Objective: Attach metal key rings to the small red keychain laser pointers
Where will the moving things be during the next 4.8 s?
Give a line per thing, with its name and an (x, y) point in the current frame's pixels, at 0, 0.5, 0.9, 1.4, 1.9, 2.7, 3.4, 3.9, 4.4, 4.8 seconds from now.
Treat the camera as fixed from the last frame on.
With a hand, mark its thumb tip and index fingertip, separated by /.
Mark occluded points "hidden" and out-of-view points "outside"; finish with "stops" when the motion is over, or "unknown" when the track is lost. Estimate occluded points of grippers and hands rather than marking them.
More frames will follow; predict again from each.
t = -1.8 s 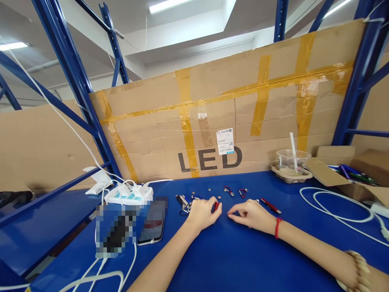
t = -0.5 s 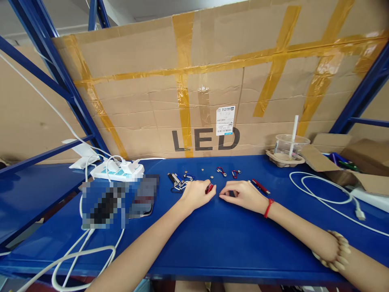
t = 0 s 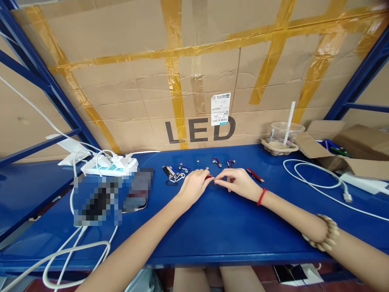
red keychain laser pointer: (209, 178) (213, 179) (215, 178) (215, 177) (215, 184) (216, 179) (215, 179) stops
left hand: (212, 178)/(209, 179) (217, 182)/(214, 181) (217, 181)/(220, 177) (214, 178)/(219, 177) (217, 186)/(216, 189) (218, 181)/(222, 179) (217, 181)/(221, 182) (218, 185)/(218, 186) (217, 184)/(215, 186) (216, 182)/(215, 185)
right hand: (216, 181)/(216, 182) (218, 178)/(218, 179) (218, 180)/(221, 179) (220, 179)/(219, 177) (220, 185)/(223, 188) (218, 179)/(226, 184) (220, 180)/(221, 181) (220, 186)/(224, 187) (217, 183)/(221, 186) (218, 182)/(219, 183)

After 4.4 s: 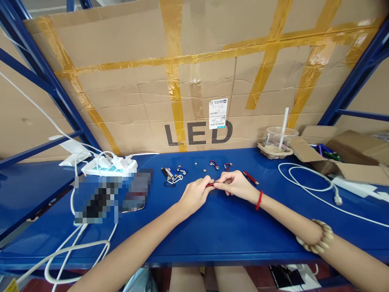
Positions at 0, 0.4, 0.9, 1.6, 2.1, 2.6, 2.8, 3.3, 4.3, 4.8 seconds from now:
left hand: (214, 185)/(211, 187) (213, 184)/(211, 186) (213, 182)/(212, 183) (213, 183)/(214, 182) (211, 181)/(214, 181) (215, 187)/(215, 189) (215, 188)/(214, 190) (215, 186)/(210, 189) (214, 181)/(212, 181) (212, 179)/(213, 176)
right hand: (213, 185)/(217, 187) (214, 183)/(216, 185) (215, 181)/(214, 180) (214, 182)/(214, 184) (215, 180)/(214, 177) (220, 186)/(219, 190) (219, 188)/(219, 190) (215, 184)/(221, 189) (215, 179)/(216, 181) (229, 164)/(227, 162)

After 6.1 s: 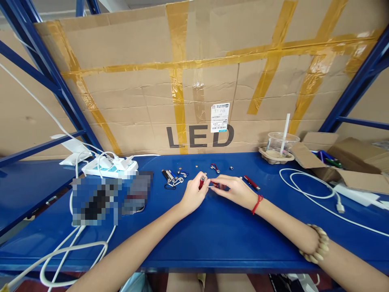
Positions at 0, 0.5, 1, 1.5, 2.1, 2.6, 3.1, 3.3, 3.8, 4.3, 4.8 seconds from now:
red keychain laser pointer: (202, 182) (203, 183) (207, 187) (206, 184) (207, 184) (208, 181) (212, 180) (212, 180) (217, 181) stops
metal key ring clasp with red cap: (216, 185) (213, 187) (215, 175) (212, 178) (217, 179) (214, 182) (220, 181) (222, 181) (228, 180) stops
left hand: (210, 179)/(205, 186) (213, 180)/(206, 187) (216, 188)/(212, 188) (213, 184)/(212, 183) (213, 183)/(207, 174) (211, 180)/(208, 178) (198, 170)/(200, 170) (197, 169)/(200, 170) (198, 170)/(201, 171) (197, 170)/(203, 173) (197, 170)/(204, 174)
right hand: (213, 188)/(210, 184) (213, 188)/(214, 192) (220, 178)/(211, 174) (216, 181)/(207, 176) (215, 181)/(211, 179) (214, 182)/(211, 190) (215, 179)/(210, 183) (215, 180)/(208, 182) (214, 182)/(210, 181) stops

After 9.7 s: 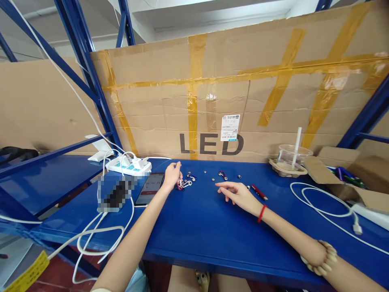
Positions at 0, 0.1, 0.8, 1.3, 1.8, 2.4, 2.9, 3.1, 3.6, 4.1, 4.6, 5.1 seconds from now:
red keychain laser pointer: (179, 184) (175, 189) (177, 187) (173, 177) stops
red keychain laser pointer: (259, 192) (259, 192) (259, 192) (259, 192) (241, 187) (227, 200) (218, 194) (216, 190) (210, 180) (210, 184) (211, 188) (212, 189)
left hand: (181, 162)/(182, 167) (179, 167)/(178, 169) (181, 165)/(178, 161) (203, 177)/(205, 177) (214, 186)/(214, 185) (230, 210)/(222, 201) (219, 196)/(217, 194) (214, 191)/(214, 190) (211, 182)/(212, 181) (212, 183)/(215, 180) (214, 186)/(214, 183) (213, 187)/(211, 189)
right hand: (221, 189)/(215, 186) (223, 185)/(218, 182) (245, 172)/(243, 171) (249, 182)/(250, 182) (235, 176)/(232, 171) (224, 206)/(224, 200) (224, 194)/(220, 192) (226, 193)/(221, 185) (224, 194)/(220, 184) (216, 194)/(212, 180) (216, 197)/(210, 180) (216, 198)/(210, 181)

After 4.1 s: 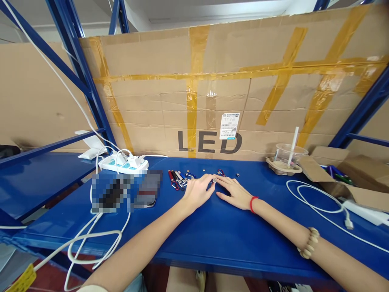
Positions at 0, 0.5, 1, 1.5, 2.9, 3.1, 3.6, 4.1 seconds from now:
small silver button battery: hidden hidden hidden hidden (222, 177) (219, 183) (218, 184) hidden
left hand: (212, 182)/(215, 179) (215, 184)/(214, 181) (214, 185)/(211, 187) (215, 186)/(213, 187) (216, 185)/(212, 187) (216, 186)/(213, 186) stops
right hand: (217, 193)/(212, 178) (216, 195)/(210, 179) (216, 197)/(209, 180) (217, 197)/(209, 180) (225, 179)/(221, 178) (223, 183)/(219, 182) (221, 185)/(217, 184) (221, 187)/(219, 186)

